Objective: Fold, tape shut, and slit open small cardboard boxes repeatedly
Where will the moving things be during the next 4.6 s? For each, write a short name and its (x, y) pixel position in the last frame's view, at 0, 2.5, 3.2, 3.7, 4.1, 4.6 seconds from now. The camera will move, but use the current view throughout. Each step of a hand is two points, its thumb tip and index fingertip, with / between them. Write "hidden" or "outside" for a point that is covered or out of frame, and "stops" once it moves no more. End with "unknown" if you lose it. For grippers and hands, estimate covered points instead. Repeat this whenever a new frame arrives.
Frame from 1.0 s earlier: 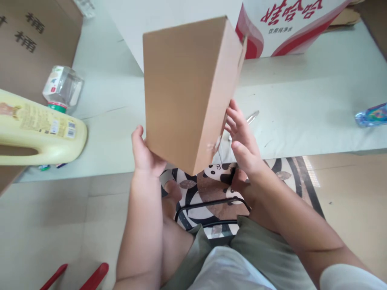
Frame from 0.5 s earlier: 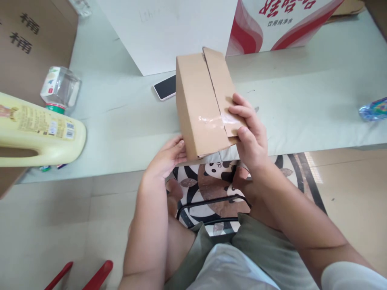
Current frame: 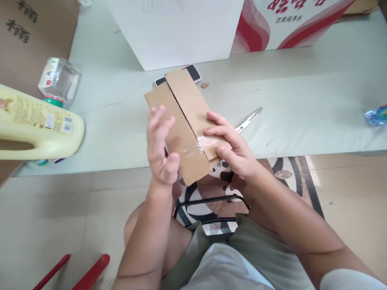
small brown cardboard box: (184, 125) (185, 127) (184, 128) (177, 126) (182, 116) (189, 118)
white utility knife: (248, 122) (247, 194) (262, 195) (283, 125) (262, 143) (257, 144)
right hand: (216, 149)/(204, 135) (233, 211)/(242, 230) (242, 213)/(263, 232) (233, 149)/(232, 134) (229, 141)/(226, 126) (219, 148)/(216, 131)

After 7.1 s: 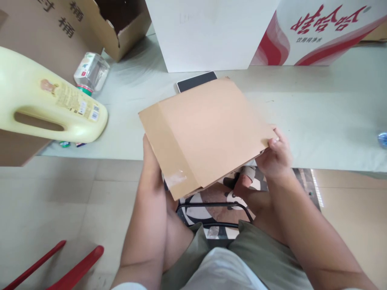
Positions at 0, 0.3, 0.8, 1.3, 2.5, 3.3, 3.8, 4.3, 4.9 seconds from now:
small brown cardboard box: (206, 135) (200, 136) (202, 142) (225, 154) (197, 115) (265, 111) (328, 66) (386, 24) (386, 24)
right hand: (269, 139)/(261, 131) (264, 137)/(259, 134) (261, 133)/(251, 136) (270, 134)/(262, 127) (258, 126)/(255, 129) (319, 139)/(319, 149) unknown

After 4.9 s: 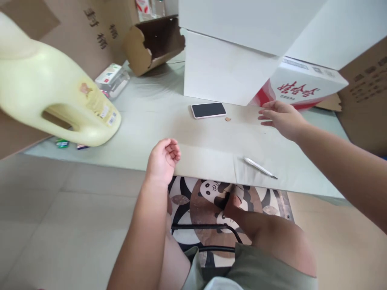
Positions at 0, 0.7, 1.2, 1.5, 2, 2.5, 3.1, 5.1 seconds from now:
small brown cardboard box: (154, 44) (150, 51) (151, 81) (209, 136) (239, 151) (239, 154) (238, 161) (222, 150)
left hand: (170, 139)/(174, 143) (130, 132)/(138, 132) (115, 138)/(120, 140) (127, 131)/(135, 125) (191, 142)/(196, 137) (201, 135)/(206, 141) (212, 142)/(212, 126) (179, 134)/(186, 129)
right hand: (261, 112)/(263, 109) (153, 84)/(156, 66) (180, 90)/(176, 81) (253, 146)/(248, 132) (266, 157)/(288, 139) (273, 148)/(268, 152) (281, 171)/(261, 162) (265, 171)/(256, 147)

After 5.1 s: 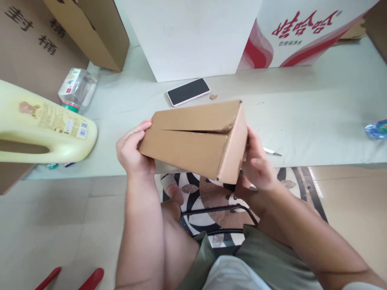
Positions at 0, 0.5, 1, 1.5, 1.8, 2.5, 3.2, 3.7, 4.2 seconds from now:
small brown cardboard box: (197, 141) (219, 128) (229, 140) (220, 132) (216, 135) (209, 138) stops
white utility knife: (270, 151) (270, 151) (270, 151) (270, 151) (270, 151) (246, 143) (320, 117) (283, 145) (249, 170)
right hand: (248, 158)/(239, 127) (271, 160)/(274, 133) unknown

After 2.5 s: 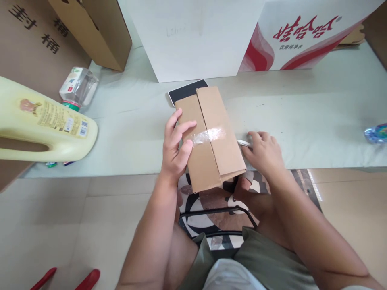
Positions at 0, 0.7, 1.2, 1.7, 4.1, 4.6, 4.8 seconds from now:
small brown cardboard box: (210, 139) (210, 139) (211, 138) (208, 138) (210, 135) (208, 135) (196, 123)
white utility knife: (247, 144) (321, 120) (284, 146) (248, 172) (302, 143) (268, 132) (268, 132)
left hand: (191, 144)/(196, 126) (191, 144)/(195, 125) (192, 144)/(195, 124) (192, 144)/(197, 126) (190, 142)/(195, 123) (187, 142)/(191, 123) (172, 130)/(170, 115)
right hand: (245, 145)/(247, 135) outside/(386, 111) unknown

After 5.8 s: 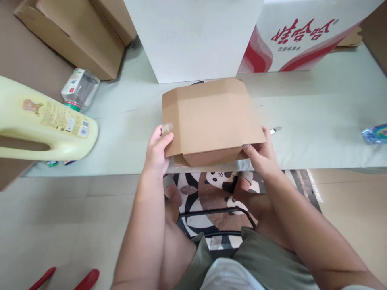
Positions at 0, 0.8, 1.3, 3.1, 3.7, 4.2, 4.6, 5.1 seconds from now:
small brown cardboard box: (212, 122) (221, 123) (204, 132) (351, 39) (351, 39) hidden hidden hidden
small brown cardboard box: (76, 39) (76, 39) (76, 39) (76, 39) (76, 39) (76, 39) (90, 45) (112, 50)
left hand: (175, 132)/(172, 127) (161, 124)/(165, 123) (166, 132)/(169, 133) (167, 128)/(170, 130) (131, 137)/(136, 142) (100, 146)/(104, 149) (105, 146)/(109, 149) (98, 147)/(100, 151)
right hand: (242, 144)/(248, 128) (272, 131)/(274, 143) (259, 135)/(259, 139) (361, 83)/(359, 80) (241, 100)/(238, 99) (89, 69)/(86, 65) (63, 49)/(74, 46) (133, 86)/(137, 94)

